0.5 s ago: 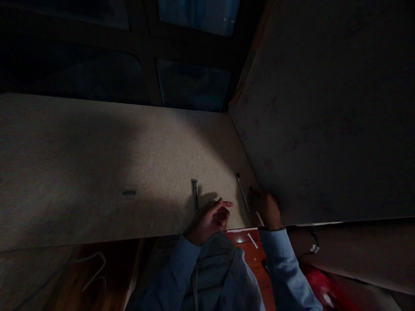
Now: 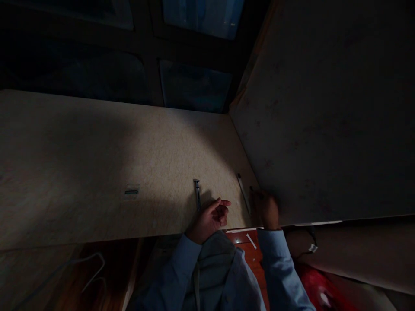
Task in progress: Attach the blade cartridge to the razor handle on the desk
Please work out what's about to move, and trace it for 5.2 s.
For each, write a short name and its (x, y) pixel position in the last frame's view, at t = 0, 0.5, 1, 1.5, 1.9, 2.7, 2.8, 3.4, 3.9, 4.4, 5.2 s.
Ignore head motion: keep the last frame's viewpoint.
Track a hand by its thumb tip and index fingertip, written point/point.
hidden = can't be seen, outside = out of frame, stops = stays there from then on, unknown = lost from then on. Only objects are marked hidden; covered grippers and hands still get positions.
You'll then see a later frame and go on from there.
blade cartridge with green strip: (132, 192) (132, 192) (132, 192) (132, 192) (132, 192) (139, 198) (147, 199) (195, 206) (239, 202) (264, 209) (264, 207)
clear plastic cartridge case: (132, 189) (132, 189) (132, 189) (132, 189) (132, 189) (138, 195) (145, 197) (193, 207) (234, 201) (260, 202) (259, 204)
left hand: (221, 200)/(229, 204) (219, 199)/(225, 203) (219, 199)/(225, 203) (216, 201)/(223, 204) (161, 198)/(162, 195) (145, 203)/(137, 185) (154, 205)/(145, 187) (197, 211)/(195, 193) (236, 206)/(233, 187) (258, 205)/(256, 189) (255, 207)/(254, 192)
right hand: (253, 192)/(252, 194) (255, 199)/(253, 197) (249, 207)/(248, 206) (251, 209)/(248, 207) (208, 210)/(205, 211) (204, 208)/(202, 208) (197, 207)/(195, 207) (198, 207)/(191, 203) (243, 206)/(240, 203) (269, 215)/(265, 213) (267, 212)/(263, 211)

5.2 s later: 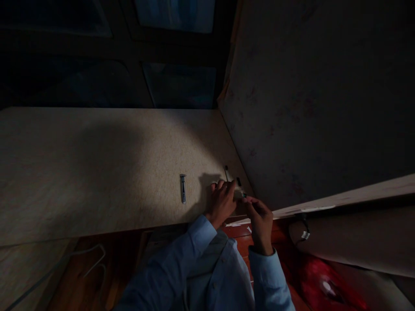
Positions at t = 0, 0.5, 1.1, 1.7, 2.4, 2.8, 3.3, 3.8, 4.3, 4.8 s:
razor handle: (183, 188) (178, 182) (156, 202) (149, 201) (147, 198) (149, 198) (149, 199) (153, 198) (154, 200) (154, 201)
blade cartridge with green strip: (244, 196) (214, 184) (174, 177) (151, 185) (155, 182) (157, 184) (159, 183) (161, 180) (156, 185) (156, 186)
clear plastic cartridge case: (239, 194) (235, 194) (230, 195) stops
left hand: (238, 197)/(236, 182) (179, 184)/(177, 184) (158, 192)/(163, 191) (150, 185)/(158, 192) (150, 186)/(157, 191) (153, 186)/(161, 188) (155, 188)/(163, 183) (149, 181)/(166, 185) (154, 187)/(160, 194) (153, 189)/(161, 196)
right hand: (246, 200)/(245, 199) (215, 188)/(215, 187) (175, 180)/(177, 179) (158, 186)/(156, 185) (160, 185)/(161, 182) (157, 188)/(159, 183) (158, 191)/(159, 183) (161, 186)/(166, 180) (160, 188)/(160, 180) (159, 191)/(158, 183)

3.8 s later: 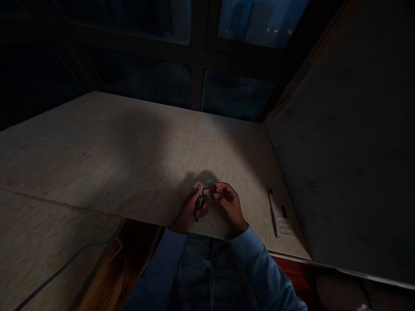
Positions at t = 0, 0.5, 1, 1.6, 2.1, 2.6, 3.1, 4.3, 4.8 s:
razor handle: (200, 202) (202, 206) (202, 207) (202, 207) (198, 205) (197, 206) (199, 206) (218, 203) (220, 204)
blade cartridge with green strip: (215, 188) (211, 192) (212, 194) (214, 193) (212, 197) (211, 200) (218, 198) (223, 199) (223, 199)
left hand: (201, 185)/(213, 193) (207, 193)/(210, 201) (207, 196)/(210, 204) (211, 195)/(213, 206) (209, 194)/(205, 200) (209, 199)/(207, 204) (211, 199)/(211, 204) (216, 200)/(219, 214) (217, 200)/(219, 214)
right hand: (215, 194)/(216, 188) (214, 197)/(213, 187) (215, 201)/(212, 190) (217, 198)/(215, 189) (212, 202)/(212, 191) (211, 208)/(210, 194) (217, 206)/(216, 192) (230, 207)/(220, 194) (230, 206)/(220, 194)

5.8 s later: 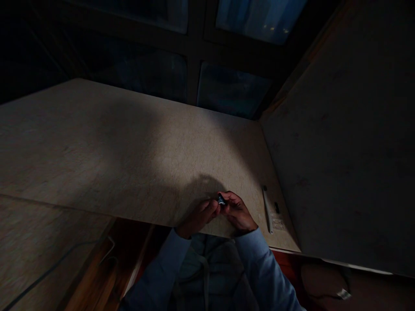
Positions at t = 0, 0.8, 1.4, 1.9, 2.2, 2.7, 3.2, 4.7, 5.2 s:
razor handle: (218, 204) (219, 199) (220, 199) (221, 198) (220, 197) (220, 196) (217, 203) (257, 200) (253, 193)
blade cartridge with green strip: (222, 200) (223, 195) (225, 194) (227, 192) (227, 191) (227, 190) (225, 188) (258, 191) (253, 185)
left hand: (217, 200)/(217, 214) (217, 194)/(219, 206) (220, 195)/(220, 204) (221, 196)/(221, 202) (221, 194)/(220, 202) (221, 195)/(222, 202) (223, 197)/(224, 196) (263, 200)/(261, 201) (253, 195)/(254, 193)
right hand: (225, 209)/(221, 196) (227, 201)/(222, 190) (229, 200)/(223, 189) (232, 197)/(226, 188) (230, 198)/(225, 188) (231, 198)/(226, 188) (233, 197)/(229, 187) (259, 211)/(254, 211) (257, 198)/(253, 202)

